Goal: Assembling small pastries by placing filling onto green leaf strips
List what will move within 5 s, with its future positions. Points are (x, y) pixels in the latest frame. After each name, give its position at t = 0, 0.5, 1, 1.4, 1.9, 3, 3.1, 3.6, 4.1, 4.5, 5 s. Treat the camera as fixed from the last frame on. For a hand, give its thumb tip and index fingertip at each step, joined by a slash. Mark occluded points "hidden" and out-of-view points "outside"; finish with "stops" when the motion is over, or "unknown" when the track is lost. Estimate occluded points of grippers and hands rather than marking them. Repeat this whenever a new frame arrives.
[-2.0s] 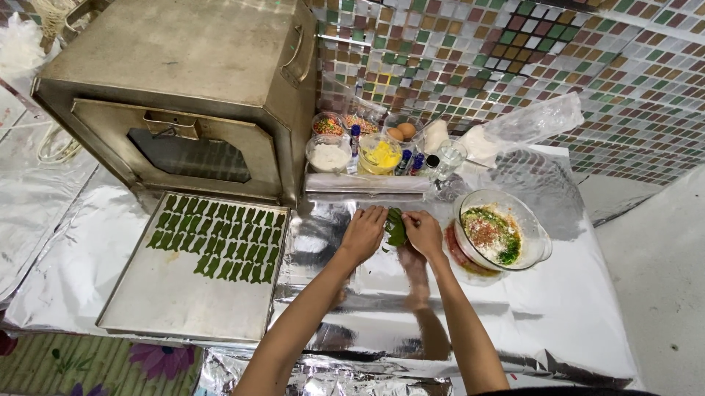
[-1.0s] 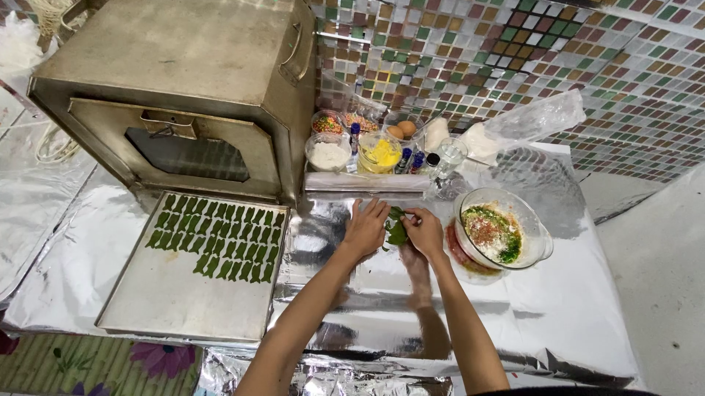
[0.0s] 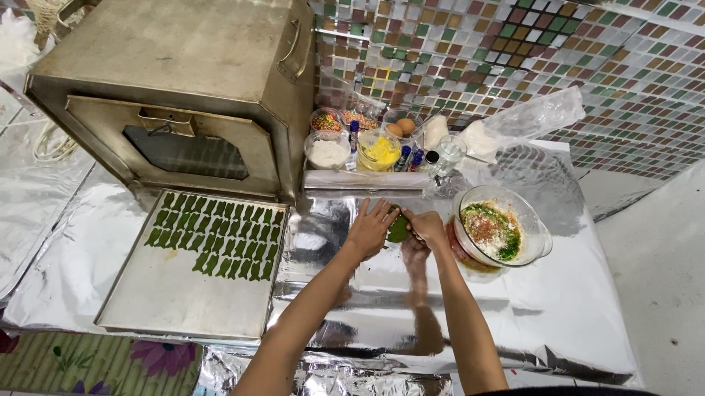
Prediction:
small metal cookie cutter: (398, 209) (397, 209) (397, 210) (396, 209) (400, 208) (408, 201) (415, 205) (414, 207) hidden hidden hidden
left hand: (385, 230)/(399, 211) (385, 231)/(398, 211) (385, 231)/(397, 212) (386, 232)/(397, 211) (383, 227)/(388, 203) (384, 229)/(382, 211) (384, 229)/(382, 211) (385, 229)/(386, 211) (385, 231)/(384, 213) (385, 232)/(383, 216) (385, 231)/(382, 221)
right hand: (403, 208)/(408, 226) (400, 209)/(407, 224) (399, 211)/(407, 224) (399, 210)/(406, 223) (399, 206)/(404, 206) (407, 209)/(410, 206) (417, 211)/(420, 208) (405, 210)/(407, 203) (402, 207)/(399, 208) (402, 206)/(400, 203) (404, 207)/(406, 206)

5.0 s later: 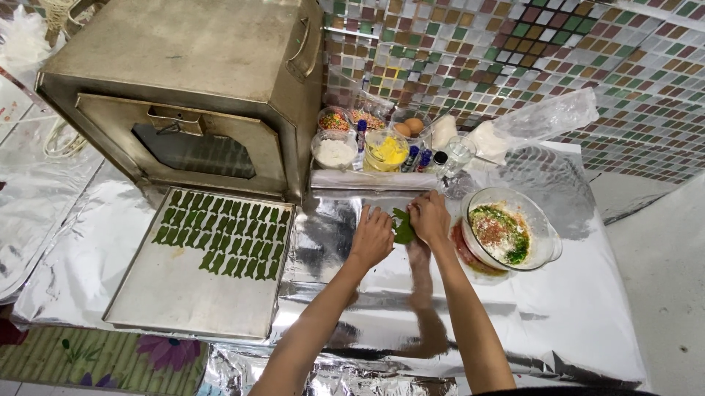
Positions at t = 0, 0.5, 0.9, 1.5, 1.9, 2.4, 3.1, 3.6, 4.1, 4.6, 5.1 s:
cut green dough strip: hidden hidden hidden hidden hidden hidden (403, 207) (403, 210) (402, 209) (397, 204) (365, 191)
left hand: (391, 231)/(388, 221) (390, 231)/(388, 221) (390, 232)/(389, 220) (390, 231)/(390, 218) (389, 229)/(390, 216) (398, 227)/(401, 217) (404, 213)/(401, 205) (406, 212)/(402, 209) (405, 209)/(402, 209) (398, 205)/(395, 201) (368, 197)/(367, 189)
right hand: (411, 208)/(413, 207) (408, 208)/(411, 204) (403, 211)/(402, 211) (400, 213)/(399, 211) (406, 210)/(405, 207) (408, 207)/(408, 202) (407, 205)/(408, 200) (410, 215)/(409, 202) stops

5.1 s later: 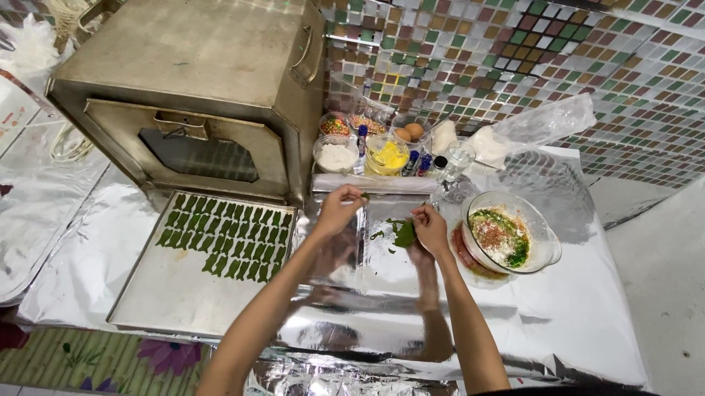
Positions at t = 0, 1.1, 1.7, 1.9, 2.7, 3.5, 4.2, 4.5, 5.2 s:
small metal cookie cutter: hidden hidden hidden hidden hidden hidden (441, 222) (434, 222) (415, 240)
cut green dough strip: (365, 198) hidden (200, 262) stops
left hand: (367, 203)/(366, 195) (202, 258)/(208, 256) (193, 263)/(201, 262) (196, 261)/(200, 261) (192, 262)/(194, 261) (188, 271)/(193, 268) (344, 269)/(349, 257) (382, 274)/(389, 259) (387, 262)/(394, 243)
right hand: (416, 220)/(411, 213) (418, 220)/(413, 215) (417, 220)/(412, 214) (416, 220)/(412, 214) (416, 220)/(411, 213) (422, 217)/(417, 210) (434, 223)/(439, 219) (432, 230)/(437, 227) (414, 248)/(410, 239)

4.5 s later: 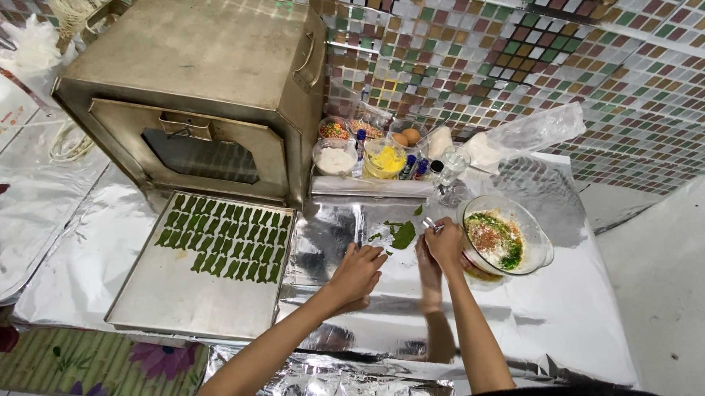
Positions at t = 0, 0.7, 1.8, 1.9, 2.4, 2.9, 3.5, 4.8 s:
small metal cookie cutter: (430, 224) (411, 241) (406, 245) (405, 244) (406, 242) (404, 241) (404, 241) (417, 233)
left hand: (379, 274)/(386, 259) (384, 262)/(390, 244) (387, 264)/(401, 248) (387, 263)/(400, 247) (387, 263)/(400, 247) (389, 262)/(400, 246) (387, 263)/(400, 247) (384, 260)/(392, 239)
right hand: (427, 232)/(433, 229) (410, 249)/(406, 240) (410, 247)/(410, 245) (409, 247)/(408, 244) (410, 240)/(413, 244) (404, 238)/(417, 251) (404, 238)/(417, 249) (413, 232)/(418, 244)

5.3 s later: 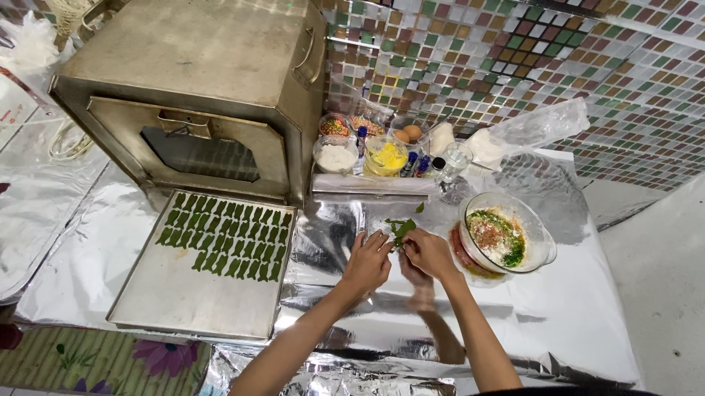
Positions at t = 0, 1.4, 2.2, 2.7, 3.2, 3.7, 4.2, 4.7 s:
right hand: (406, 248)/(405, 242) (410, 254)/(409, 248) (414, 251)/(414, 247) (422, 253)/(423, 252) (403, 250)/(403, 243) (405, 242)/(405, 242) (402, 245)/(401, 244) (410, 235)/(408, 231)

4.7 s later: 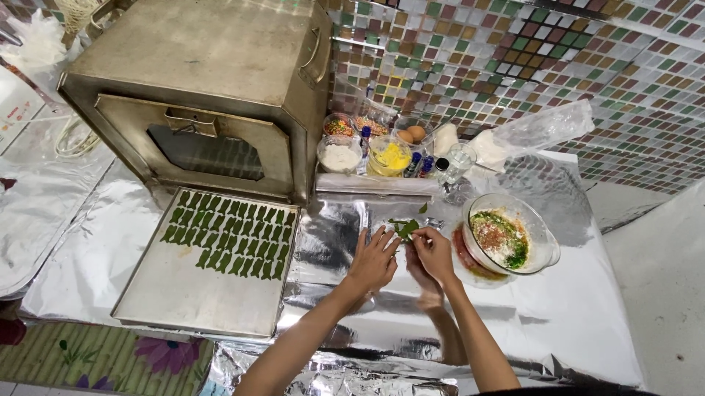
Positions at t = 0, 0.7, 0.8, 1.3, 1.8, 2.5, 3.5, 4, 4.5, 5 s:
cut green dough strip: hidden (411, 240) (411, 239) (413, 235) (410, 237) (401, 242) (330, 225) (213, 234) (191, 253) (191, 256)
left hand: (394, 259)/(401, 240) (409, 250)/(405, 243) (412, 249)/(408, 246) (413, 236)/(413, 238) (405, 239)/(409, 239) (400, 251)/(404, 245) (333, 225)/(335, 218) (212, 240)/(218, 232) (192, 251)/(194, 245) (192, 251)/(194, 247)
right hand: (413, 235)/(411, 231) (424, 232)/(424, 230) (421, 231)/(422, 226) (419, 241)/(414, 232) (425, 245)/(419, 227) (404, 244)/(404, 236) (402, 238)/(401, 233) stops

